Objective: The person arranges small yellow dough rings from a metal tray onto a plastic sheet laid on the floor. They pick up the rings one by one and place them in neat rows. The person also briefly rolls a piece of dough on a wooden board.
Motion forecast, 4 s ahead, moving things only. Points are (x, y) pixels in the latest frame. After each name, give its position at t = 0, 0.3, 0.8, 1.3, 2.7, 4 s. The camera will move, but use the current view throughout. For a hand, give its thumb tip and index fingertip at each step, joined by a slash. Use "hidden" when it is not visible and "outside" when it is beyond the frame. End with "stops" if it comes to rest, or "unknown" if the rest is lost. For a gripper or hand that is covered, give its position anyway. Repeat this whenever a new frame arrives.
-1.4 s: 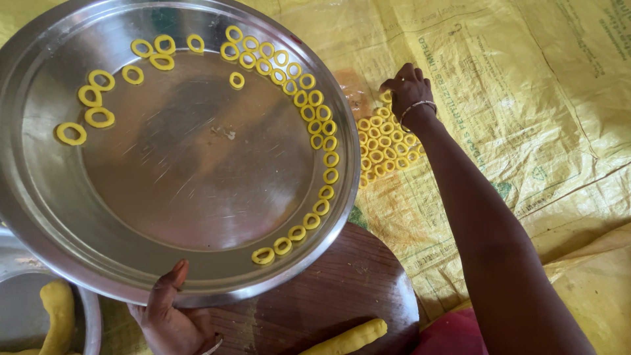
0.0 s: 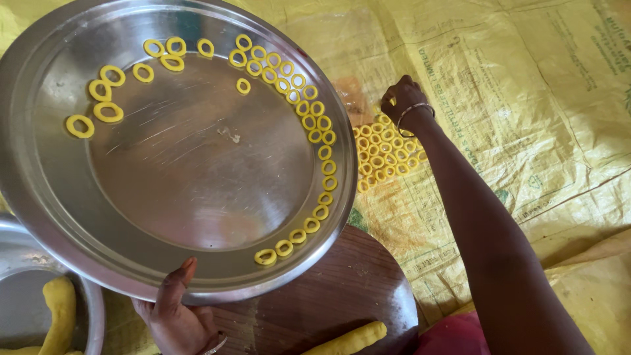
yellow dough ring: (314, 136) (314, 136) (314, 136) (330, 121) hidden hidden
yellow dough ring: (309, 122) (309, 122) (309, 122) (309, 122) (309, 122) (346, 98)
left hand: (194, 274)/(189, 261) (195, 271)/(191, 257) (183, 267)/(154, 248) (187, 267)/(167, 251) (193, 279)/(185, 259) (197, 268)/(189, 259)
right hand: (386, 104)/(388, 101) (385, 103)/(388, 102) (387, 104)/(383, 100) (343, 120)/(337, 117) (374, 110)/(375, 109) (353, 108)/(344, 98)

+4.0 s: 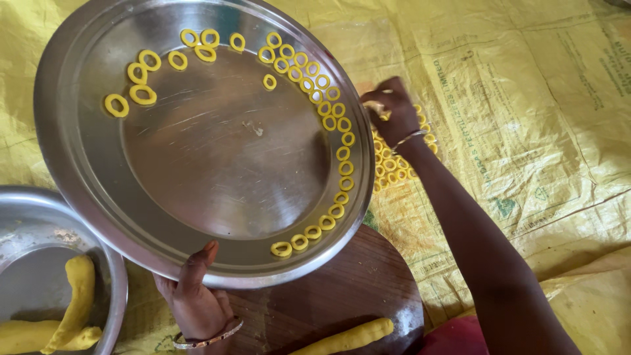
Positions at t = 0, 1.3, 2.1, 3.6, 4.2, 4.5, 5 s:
large round steel tray: (204, 136) (183, 138) (179, 138) (172, 137) (173, 137) (181, 138) (177, 140)
yellow dough ring: (329, 123) (384, 115) hidden hidden hidden hidden hidden
yellow dough ring: (324, 108) (324, 108) (324, 108) (370, 117) hidden hidden hidden
left hand: (218, 253)/(210, 243) (196, 254)/(187, 242) (185, 256)/(183, 241) (176, 262)/(163, 240) (181, 259)/(182, 245) (178, 259)/(177, 238) (184, 255)/(152, 234)
right hand: (370, 112)/(363, 102) (380, 118)/(380, 116) (377, 119)/(372, 117) (364, 119)/(367, 116) (369, 119)/(364, 114) (345, 98)/(339, 94) (335, 86)/(335, 83)

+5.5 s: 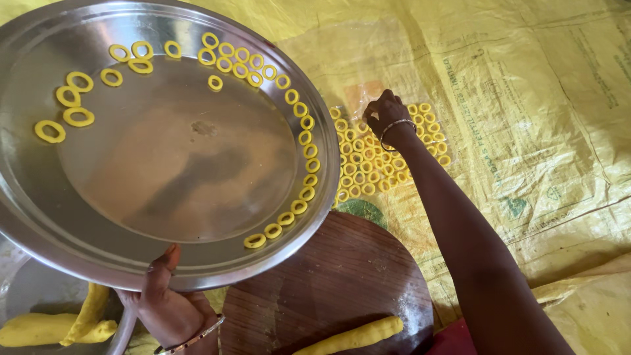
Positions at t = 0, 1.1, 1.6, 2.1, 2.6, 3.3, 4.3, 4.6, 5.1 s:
large round steel tray: (158, 144) (200, 137) (172, 144) (154, 152) (163, 151) (216, 145) (180, 149) (205, 149) (232, 155)
yellow dough ring: (254, 79) (298, 81) (349, 80) (365, 112) hidden hidden hidden hidden hidden
yellow dough ring: (240, 70) (240, 70) (240, 70) (240, 70) (240, 70) (318, 76) (375, 112) hidden hidden
yellow dough ring: (224, 64) (224, 64) (224, 64) (224, 64) (224, 64) (224, 64) (224, 64) (224, 64) (342, 75)
left hand: (163, 262)/(139, 243) (211, 251)/(195, 240) (183, 257)/(149, 235) (163, 261)/(115, 237) (173, 257)/(134, 240) (191, 256)/(174, 231) (165, 250)/(139, 235) (185, 254)/(158, 226) (196, 253)/(182, 231)
right hand: (370, 120)/(368, 118) (313, 86)/(306, 79) (356, 77)/(361, 78) (362, 113)/(363, 111) (360, 91)/(357, 85) (330, 85)/(329, 78) (377, 108)/(371, 111) (323, 97)/(318, 83) (348, 81)/(348, 75)

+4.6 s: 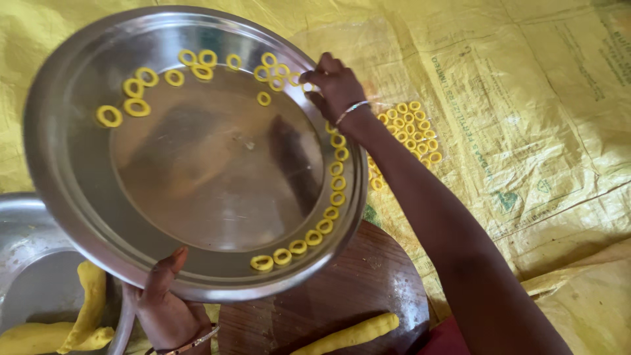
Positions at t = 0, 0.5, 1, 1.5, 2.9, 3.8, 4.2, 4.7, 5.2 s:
large round steel tray: (195, 154) (222, 159) (180, 159) (184, 157) (242, 140) (191, 148) (199, 152) (217, 147) (204, 151)
yellow dough ring: (277, 83) (326, 77) (376, 110) hidden hidden hidden hidden hidden hidden
yellow dough ring: (234, 61) (234, 61) (234, 61) (234, 61) (234, 61) (234, 61) (234, 61) (335, 106) (407, 101)
left hand: (177, 258)/(150, 232) (189, 258)/(174, 236) (164, 261)/(147, 237) (167, 258)/(145, 236) (203, 254)/(199, 239) (168, 254)/(158, 242) (178, 256)/(169, 240) (199, 254)/(198, 243) (177, 261)/(172, 247)
right hand: (313, 99)/(307, 85) (336, 82)/(336, 77) (371, 113)/(370, 111) (375, 106)/(373, 107) (361, 127)/(358, 109) (387, 109)/(388, 108) (386, 111)/(383, 111) (330, 112)/(326, 108) (392, 107)/(396, 106)

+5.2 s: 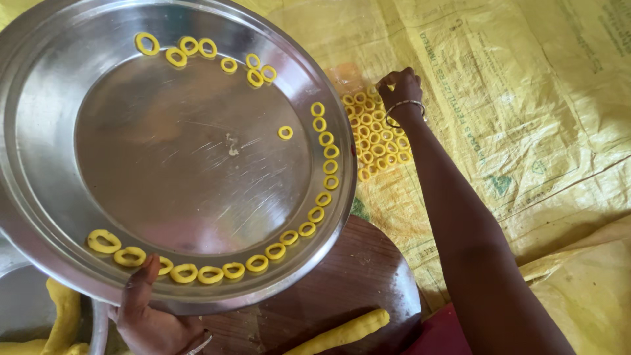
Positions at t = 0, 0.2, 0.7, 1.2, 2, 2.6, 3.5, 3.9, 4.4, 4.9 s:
large round steel tray: (170, 150) (172, 149) (173, 150) (176, 152) (176, 152) (173, 153) (160, 155) (156, 153) stops
left hand: (147, 273)/(141, 257) (150, 271)/(137, 253) (147, 264)/(139, 250) (152, 262)/(141, 244) (171, 265)/(163, 251) (153, 263)/(140, 248) (140, 270)/(121, 249) (136, 272)/(119, 251) (152, 270)/(133, 257) (137, 268)/(116, 246)
right hand: (380, 88)/(383, 87) (381, 85)/(386, 85) (376, 80)/(382, 80) (381, 81)/(383, 83) (379, 83)/(382, 82) (371, 86)/(369, 84) (361, 87)/(355, 82) (362, 88)/(357, 82) (366, 82)/(359, 71) (371, 91)/(364, 80)

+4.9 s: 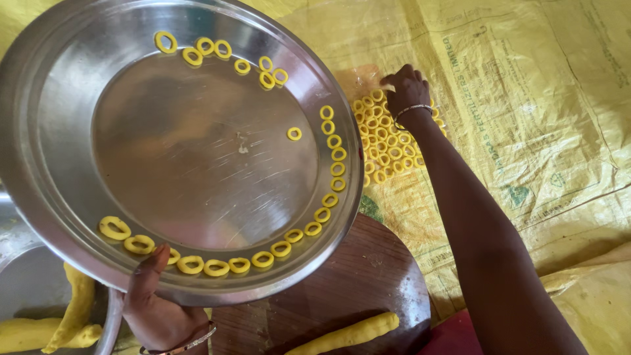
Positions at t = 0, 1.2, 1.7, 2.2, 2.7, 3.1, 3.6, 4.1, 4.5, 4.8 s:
large round steel tray: (178, 146) (208, 152) (213, 151) (229, 153) (229, 152) (227, 151) (244, 151) (245, 158) (229, 156) (230, 154)
yellow dough ring: (280, 76) (405, 85) hidden hidden hidden hidden hidden hidden hidden hidden
yellow dough ring: (266, 80) (266, 80) (266, 80) (317, 91) (420, 82) (417, 82) hidden hidden hidden hidden
yellow dough ring: (266, 64) (266, 64) (266, 64) (266, 64) (266, 64) (266, 64) (328, 78) (399, 59) (428, 85) (426, 83)
left hand: (158, 255)/(137, 232) (186, 265)/(179, 248) (176, 256)/(168, 234) (210, 263)/(191, 246) (190, 249)/(180, 228) (185, 255)/(176, 237) (217, 259)/(210, 245) (212, 261)/(206, 246) (204, 262)/(193, 247) (217, 267)/(200, 250)
right hand: (390, 95)/(383, 84) (406, 80)/(410, 82) (411, 74)/(401, 70) (331, 86)/(327, 78) (418, 78)/(419, 79) (420, 80)/(418, 82) (328, 89)/(322, 74) (378, 60)/(386, 57) (424, 82)/(426, 85) (424, 82)/(426, 82)

